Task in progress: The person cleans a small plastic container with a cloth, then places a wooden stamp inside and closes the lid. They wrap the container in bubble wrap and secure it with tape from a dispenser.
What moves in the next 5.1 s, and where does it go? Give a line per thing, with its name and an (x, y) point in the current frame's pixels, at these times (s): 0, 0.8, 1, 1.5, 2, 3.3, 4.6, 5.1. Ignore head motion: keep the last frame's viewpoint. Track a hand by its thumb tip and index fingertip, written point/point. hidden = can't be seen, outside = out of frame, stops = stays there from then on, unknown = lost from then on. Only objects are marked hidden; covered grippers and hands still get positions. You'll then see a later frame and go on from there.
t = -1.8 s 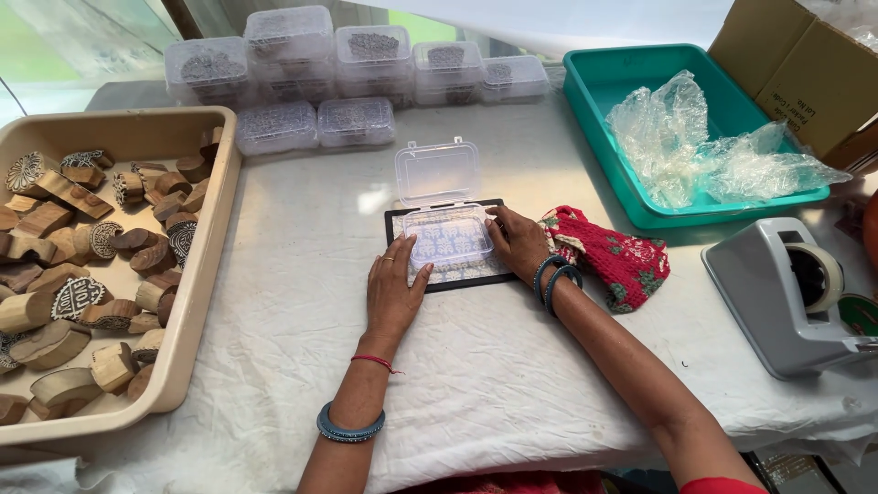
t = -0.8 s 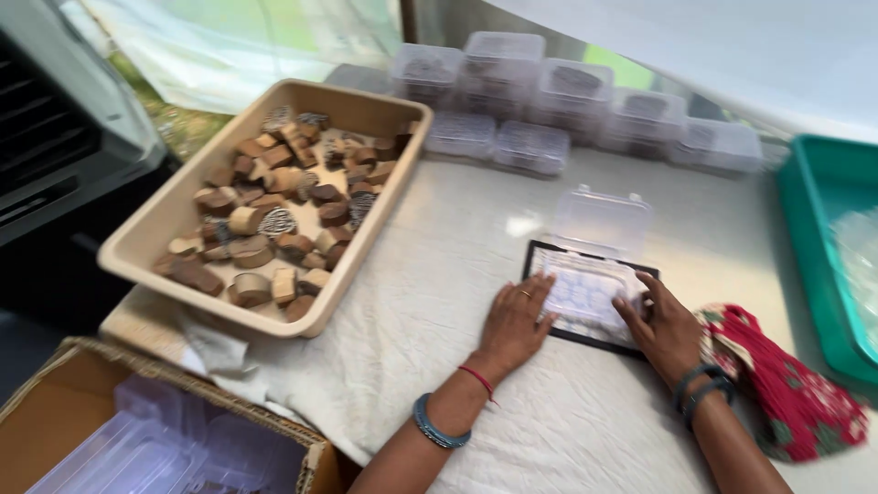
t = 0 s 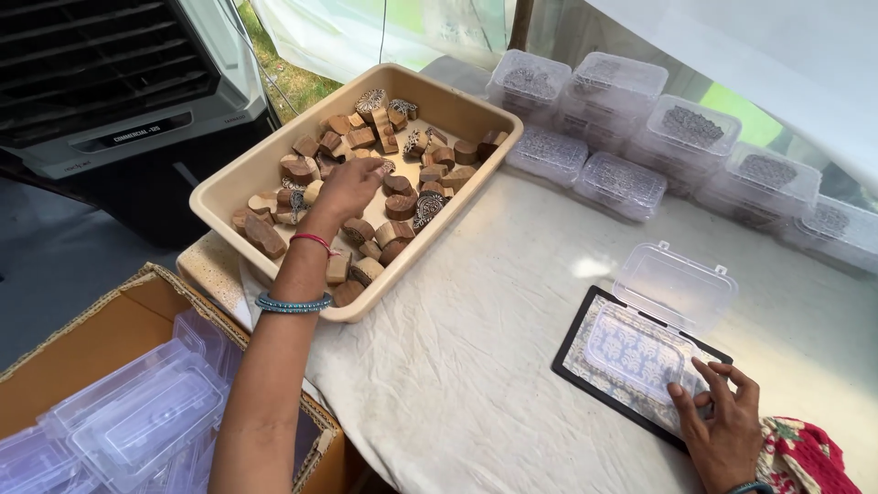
oblong carved wooden stamp: (386, 130) (374, 109) (373, 107) (417, 109) (610, 321) hidden (695, 425) (691, 389)
red floral cloth: (803, 460) (803, 460) (803, 460) (803, 460) (818, 490) (677, 460) (723, 460) (708, 435)
left hand: (383, 171)/(382, 161) (394, 122)/(365, 110) (381, 123)/(363, 116) (409, 109)/(417, 105) (595, 301)/(625, 286) (685, 428)/(714, 433) (690, 407)/(708, 411) (688, 423)/(662, 387)
right hand: (673, 388)/(696, 364) (667, 388)/(683, 373) (664, 387)/(681, 368) (668, 368)/(686, 354) (756, 469)/(792, 441) outside/(697, 474) (717, 450)/(746, 428) (709, 458)/(721, 428)

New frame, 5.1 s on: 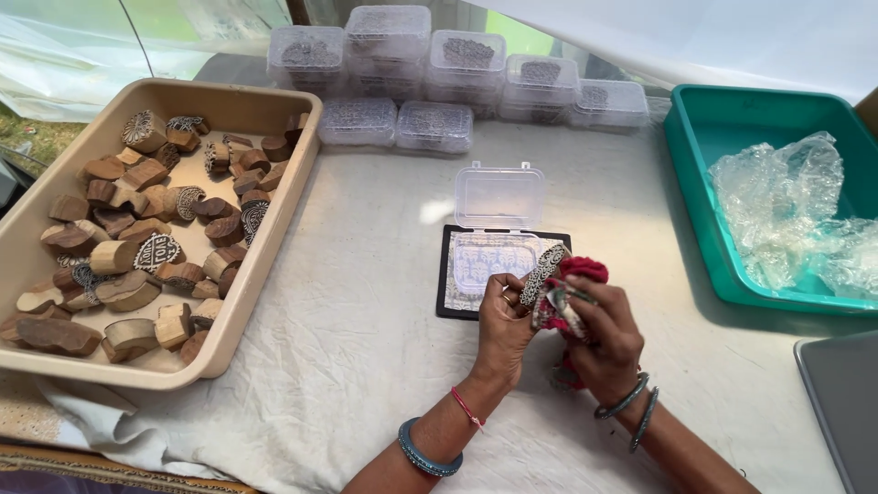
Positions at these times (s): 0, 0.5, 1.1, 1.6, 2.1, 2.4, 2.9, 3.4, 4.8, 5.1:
oblong carved wooden stamp: (543, 276) (553, 284) (561, 294) (544, 302) (533, 289) (545, 283) (553, 291) (539, 282) (560, 281) (547, 300)
red floral cloth: (572, 305) (579, 342) (597, 325) (585, 341) (571, 330) (618, 329) (594, 322) (591, 324) (592, 311) (586, 323)
left hand: (551, 303)/(524, 286) (562, 316)/(531, 291) (569, 321)/(544, 281) (554, 309)/(551, 284) (530, 285)/(538, 272) (547, 307)/(517, 248) (556, 311)/(552, 275) (537, 290)/(528, 256) (552, 308)/(558, 293) (551, 299)/(548, 272)
right hand: (574, 322)/(570, 295) (602, 342)/(579, 316) (588, 318)/(596, 281) (587, 345)/(569, 304) (580, 354)/(552, 310) (605, 320)/(608, 297) (599, 320)/(582, 288) (588, 311)/(581, 270) (563, 328)/(582, 274) (552, 339)/(573, 292)

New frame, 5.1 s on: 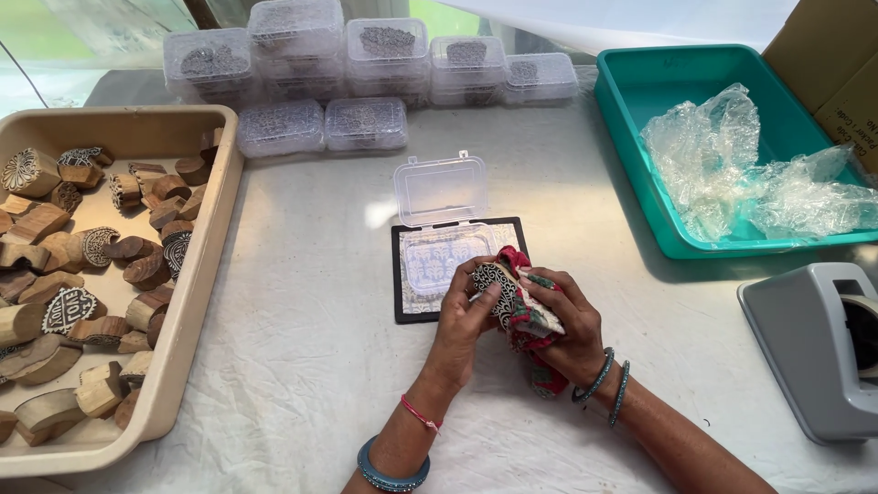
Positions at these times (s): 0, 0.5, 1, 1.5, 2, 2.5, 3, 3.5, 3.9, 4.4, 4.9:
oblong carved wooden stamp: (498, 290) (489, 267) (493, 264) (499, 285) (453, 253) (446, 252) stops
red floral cloth: (532, 318) (515, 314) (568, 290) stops
left hand: (501, 289)/(495, 260) (481, 283)/(469, 301) (474, 276)/(469, 273) (466, 270)/(472, 261) (438, 293)/(400, 237) (438, 291)/(404, 243) (437, 291)/(405, 242) (394, 288)/(404, 233) (399, 283)/(414, 253) (437, 304)/(415, 255) (436, 307)/(415, 260)
right hand: (509, 328)/(522, 277) (518, 323)/(512, 282) (580, 281)/(573, 247) (517, 311)/(513, 264) (469, 268)/(465, 233) (464, 265)/(461, 235) (497, 169)/(499, 154) (496, 255)/(488, 240) (488, 270)/(481, 255) (477, 287)/(471, 240) (477, 293)/(469, 241)

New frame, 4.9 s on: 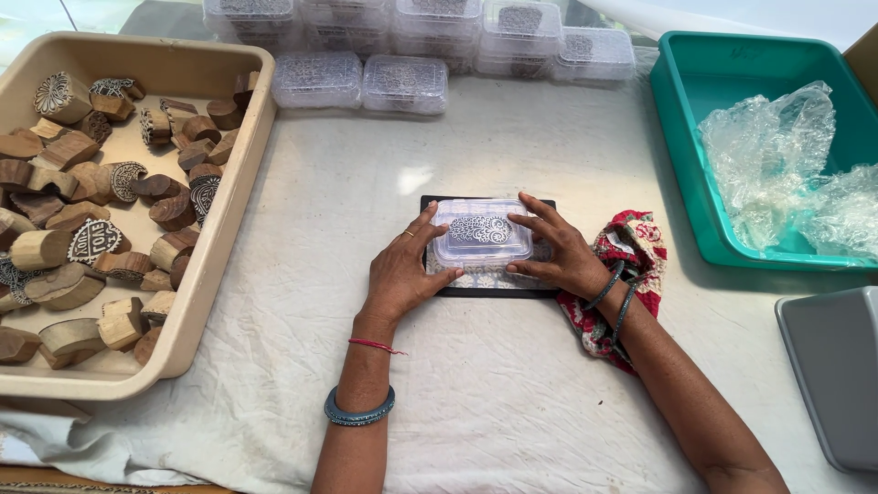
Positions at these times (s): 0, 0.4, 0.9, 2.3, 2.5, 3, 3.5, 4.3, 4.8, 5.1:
large bubble wrap sheet: (764, 150) (764, 150) (764, 150) (764, 150) (764, 150) (764, 150) (764, 150) (764, 150) (775, 138) (824, 155)
left hand: (465, 281)/(447, 231) (462, 279)/(445, 234) (458, 276)/(443, 243) (456, 269)/(442, 242) (452, 265)/(441, 239) (437, 254)/(433, 209) (451, 247)/(436, 208) (450, 250)/(437, 209) (454, 253)/(442, 211) (473, 258)/(455, 210)
right hand: (508, 272)/(506, 218) (507, 274)/(504, 219) (506, 273)/(503, 222) (479, 264)/(484, 220) (529, 249)/(538, 214) (512, 253)/(524, 213) (500, 267)/(510, 204) (578, 192)/(592, 165) (818, 138)/(843, 117) outside

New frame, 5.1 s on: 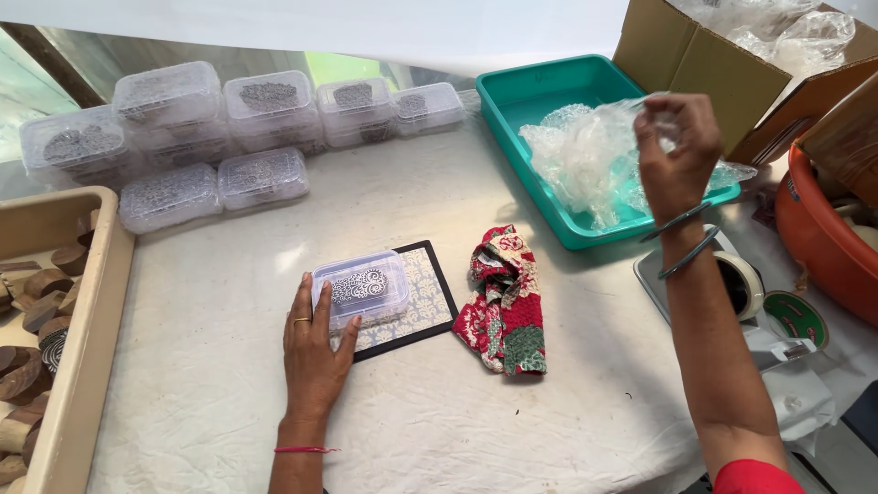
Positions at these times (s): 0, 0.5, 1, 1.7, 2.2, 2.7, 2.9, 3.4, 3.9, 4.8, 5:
large bubble wrap sheet: (590, 151) (539, 229) (461, 200) (340, 231) (348, 221) (292, 225) (131, 249) (90, 316) (72, 296) (117, 354) (141, 334)
crumpled bubble wrap sheet: (707, 178) (707, 178) (707, 178) (707, 178) (707, 178) (707, 178) (707, 178) (607, 159) (597, 149) (534, 176) (534, 176)
small whitish plastic wrap wad: hidden (600, 176) (600, 176) (580, 175) (531, 188) (527, 185) (527, 191) (555, 178) (577, 192) stops
left hand: (363, 319)/(331, 282) (487, 300)/(492, 253) (404, 237)/(423, 233) (214, 260)/(245, 236) (266, 252)/(297, 222) (120, 270)/(149, 229) outside (10, 317)/(40, 267) (1, 299)/(47, 252) (98, 304)/(108, 283) (86, 365)/(66, 351)
right hand: (637, 119)/(642, 111) (490, 315)/(480, 293) (523, 233)/(539, 171) (570, 185)/(579, 170) (390, 256)/(429, 193) (481, 217)/(479, 198) (595, 187)/(591, 183) (582, 181)/(576, 137) (546, 180)/(551, 157) (256, 322)/(260, 255) (218, 296)/(236, 224)

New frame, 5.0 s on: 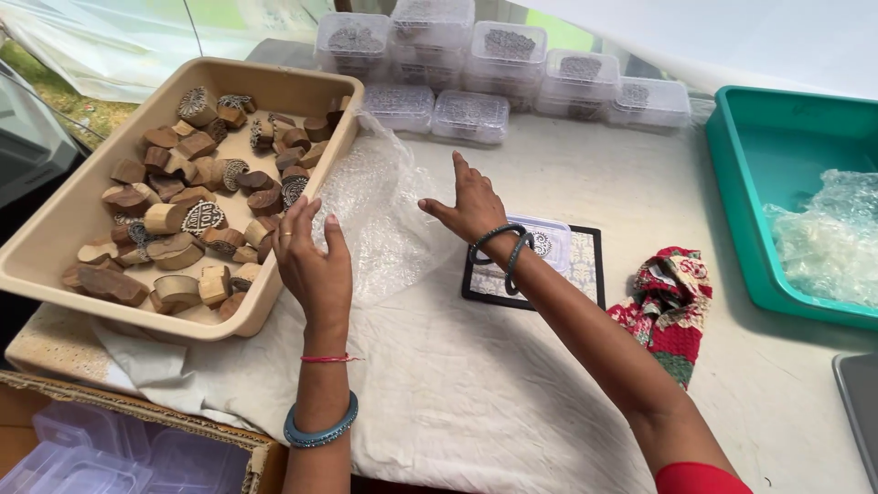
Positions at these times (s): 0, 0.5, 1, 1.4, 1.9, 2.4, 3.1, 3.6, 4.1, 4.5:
large bubble wrap sheet: (373, 213) (492, 227) (513, 269) (506, 265) (508, 274) (507, 281) (534, 272) (530, 269) (536, 263) (526, 278)
left hand: (333, 219)/(322, 202) (419, 316)/(399, 276) (421, 301)/(392, 265) (426, 328)/(396, 273) (448, 275)/(436, 241) (592, 219)/(622, 214) (556, 170)/(525, 171) (462, 181)/(441, 159) (440, 261)/(435, 228) (449, 268)/(420, 229)
right hand: (420, 209)/(456, 154) (624, 234)/(619, 238) (606, 221)/(606, 203) (576, 230)/(573, 205) (596, 240)/(607, 245) (597, 253)/(609, 227) (638, 229)/(630, 243) (646, 253)/(646, 264) (635, 278)/(636, 254) (647, 270)/(663, 242)

